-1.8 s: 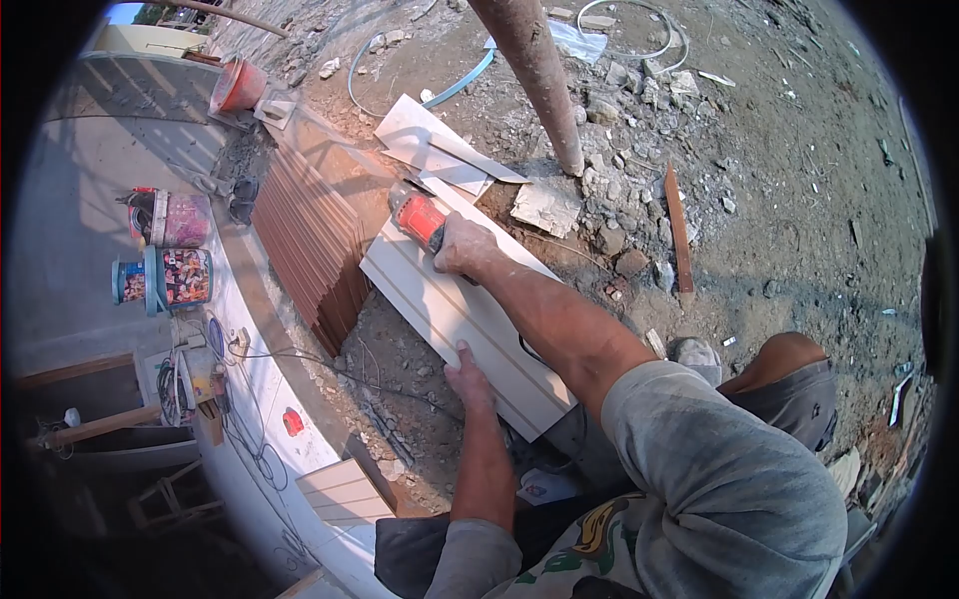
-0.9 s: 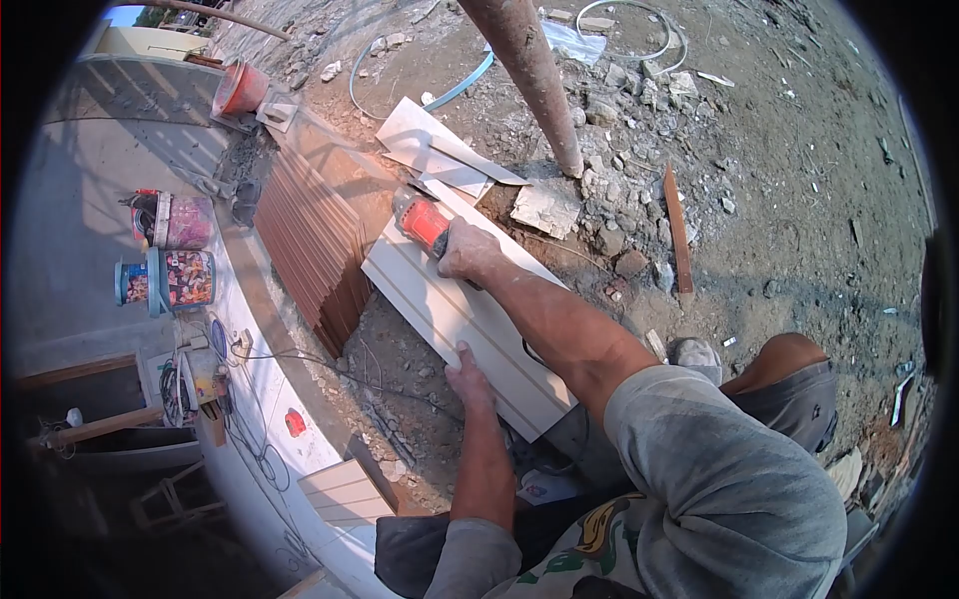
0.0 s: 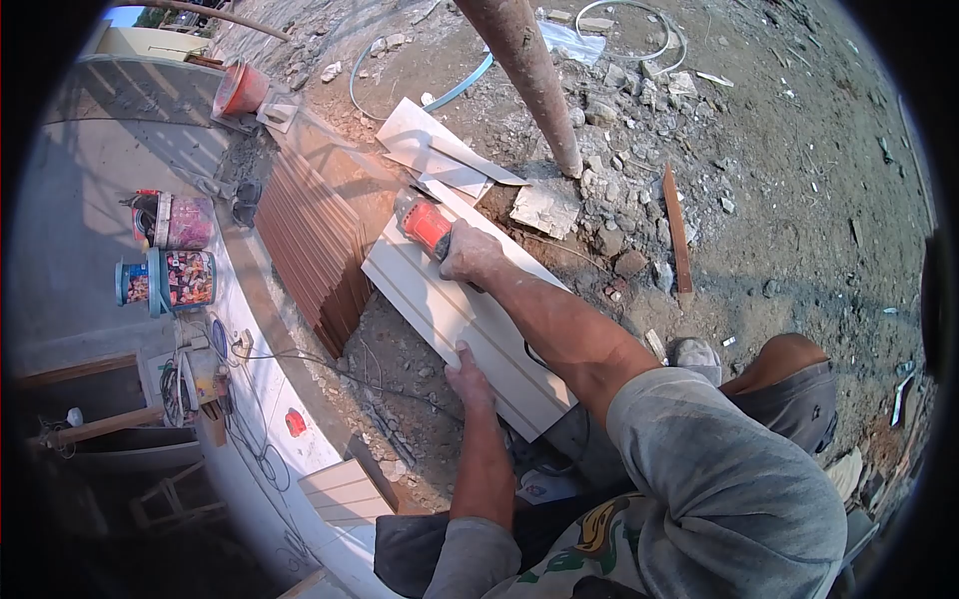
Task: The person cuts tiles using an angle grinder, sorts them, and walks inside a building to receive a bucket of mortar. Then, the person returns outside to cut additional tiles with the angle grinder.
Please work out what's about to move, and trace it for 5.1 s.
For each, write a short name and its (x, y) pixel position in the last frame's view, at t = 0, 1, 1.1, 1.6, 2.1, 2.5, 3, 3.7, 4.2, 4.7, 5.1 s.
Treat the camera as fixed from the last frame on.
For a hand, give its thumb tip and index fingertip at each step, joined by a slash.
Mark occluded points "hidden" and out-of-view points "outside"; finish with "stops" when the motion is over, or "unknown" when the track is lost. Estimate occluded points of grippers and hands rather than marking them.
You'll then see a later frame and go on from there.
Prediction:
red angle grinder: (427, 228) (429, 227) (429, 226) (431, 227) (433, 231) (435, 232) (436, 233) (440, 236) (441, 238) stops
right hand: (450, 268)/(463, 242) (451, 269)/(466, 246) (451, 269)/(465, 245) (452, 270)/(466, 248) (455, 275)/(468, 249) (460, 275)/(469, 249) (460, 279)/(474, 247) (467, 283)/(478, 251) (467, 283)/(478, 257) stops

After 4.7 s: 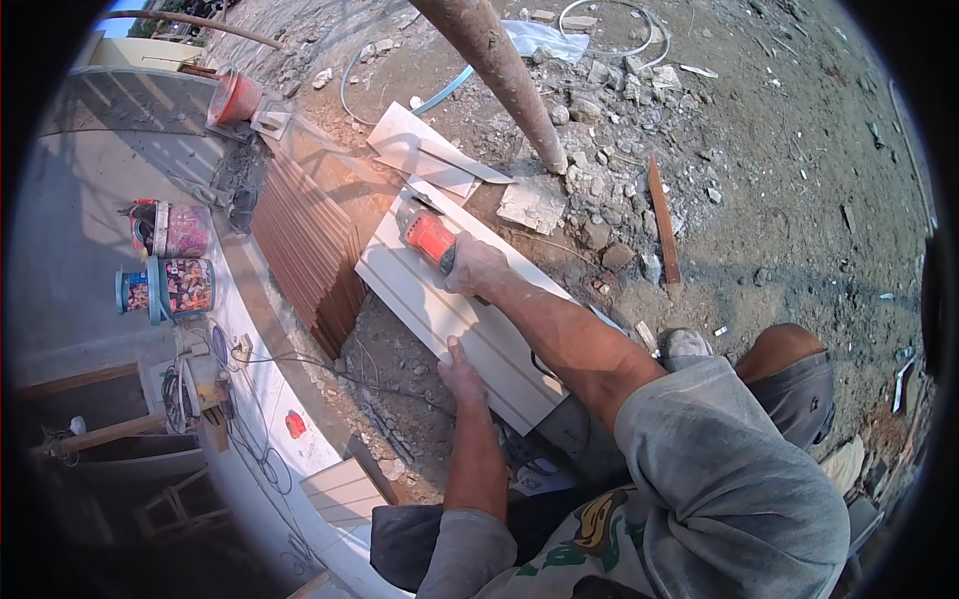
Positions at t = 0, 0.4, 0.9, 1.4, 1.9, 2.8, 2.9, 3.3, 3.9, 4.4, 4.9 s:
red angle grinder: (430, 238) (433, 240) (435, 240) (436, 243) (439, 245) (443, 249) (444, 249) (444, 249) (445, 250) (449, 253) (452, 254)
right hand: (455, 283)/(468, 251) (459, 285)/(471, 254) (458, 285)/(471, 256) (460, 285)/(473, 261) (464, 286)/(475, 263) (464, 292)/(479, 262) (466, 292)/(480, 261) (468, 293)/(482, 264) stops

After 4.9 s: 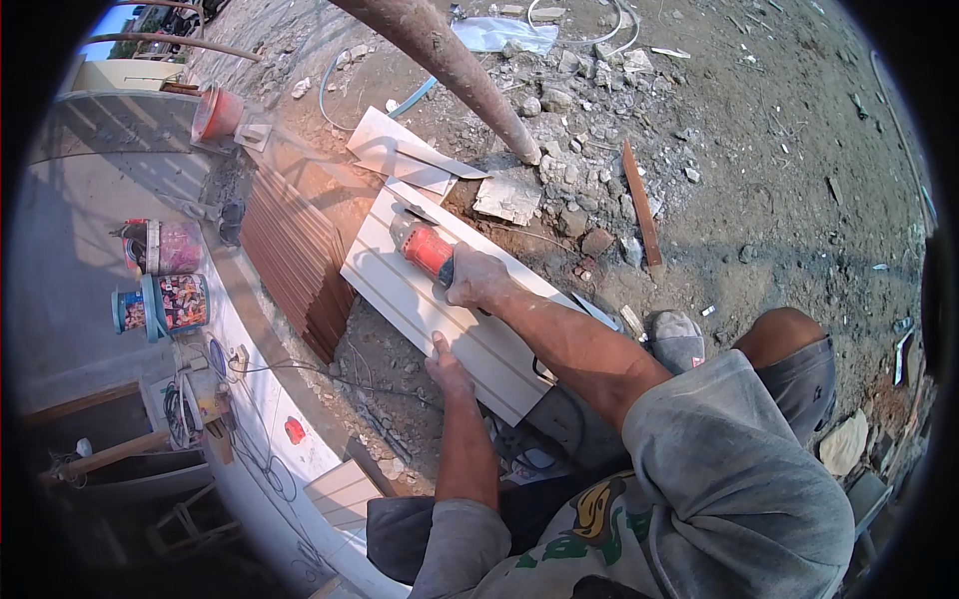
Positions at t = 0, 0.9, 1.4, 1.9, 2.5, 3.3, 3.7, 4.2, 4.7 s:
red angle grinder: (429, 250) (431, 253) (433, 255) (436, 254) (439, 257) (440, 260) stops
right hand: (453, 291)/(463, 262) (456, 297)/(466, 264) (455, 298)/(470, 266) (462, 301)/(472, 268) (465, 304)/(476, 269) (467, 305)/(477, 272) stops

